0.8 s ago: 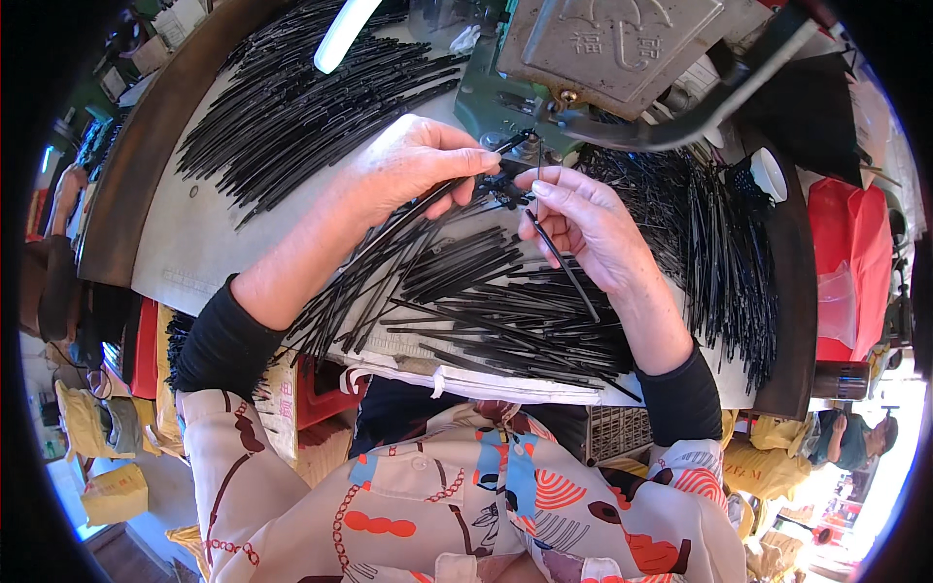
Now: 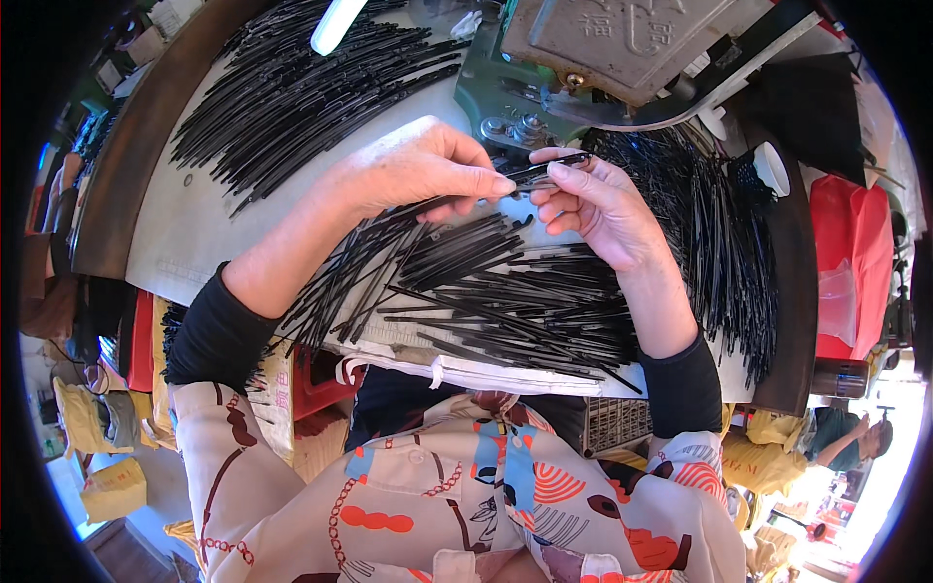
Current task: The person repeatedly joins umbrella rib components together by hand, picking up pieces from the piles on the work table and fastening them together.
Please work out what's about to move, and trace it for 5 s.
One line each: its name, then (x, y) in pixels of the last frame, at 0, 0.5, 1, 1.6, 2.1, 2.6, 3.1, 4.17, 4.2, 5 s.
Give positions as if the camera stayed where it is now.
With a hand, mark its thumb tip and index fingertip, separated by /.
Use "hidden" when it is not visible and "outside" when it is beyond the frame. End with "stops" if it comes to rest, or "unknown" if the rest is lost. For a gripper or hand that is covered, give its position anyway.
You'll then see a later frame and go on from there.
black hinged umbrella rib assembly: (547, 169) (534, 122) (543, 114) (543, 115) (548, 116) (542, 173) (564, 209) (539, 239) (538, 237) (537, 228)
thin black rib rod: hidden hidden hidden hidden hidden hidden hidden (414, 240) (416, 238) (433, 217)
left hand: (510, 188)/(487, 205) (496, 125)/(490, 146) (509, 109)/(506, 129) (510, 110)/(502, 129) (515, 110)/(504, 127) (521, 178)/(499, 185) (462, 192)/(444, 175) (508, 135)/(501, 139) (510, 134)/(505, 136) (527, 119)/(533, 115)
right hand: (557, 167)/(537, 168) (603, 137)/(584, 133) (611, 135)/(592, 128) unknown

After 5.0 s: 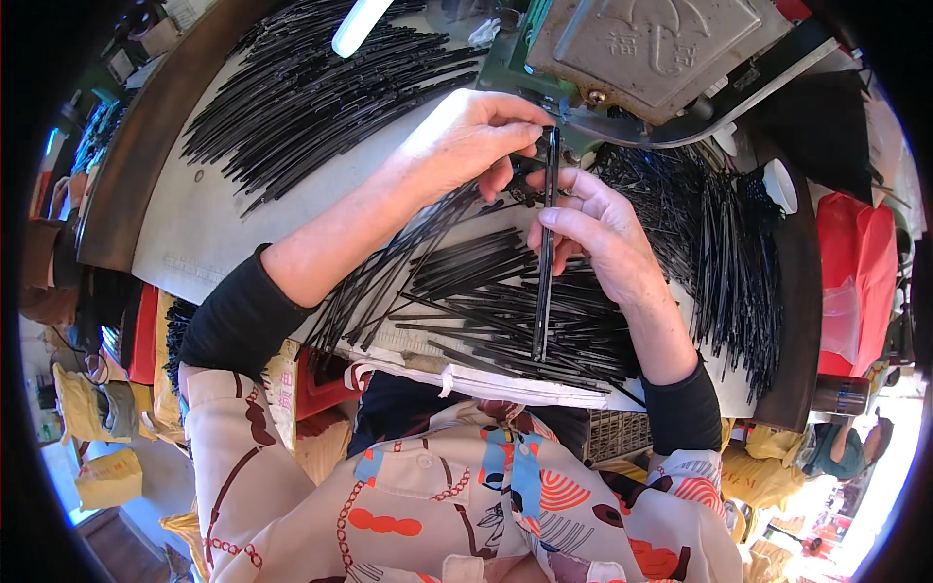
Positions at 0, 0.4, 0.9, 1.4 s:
thin black rib rod: (445, 226) (448, 226) (455, 223) (475, 238)
left hand: (542, 132)/(548, 127) (545, 128)/(544, 129) (552, 134)/(538, 155) (552, 137)/(538, 170)
right hand: (547, 211)/(531, 188) (546, 206)/(531, 187) (554, 187)/(542, 183) (552, 176)/(541, 173)

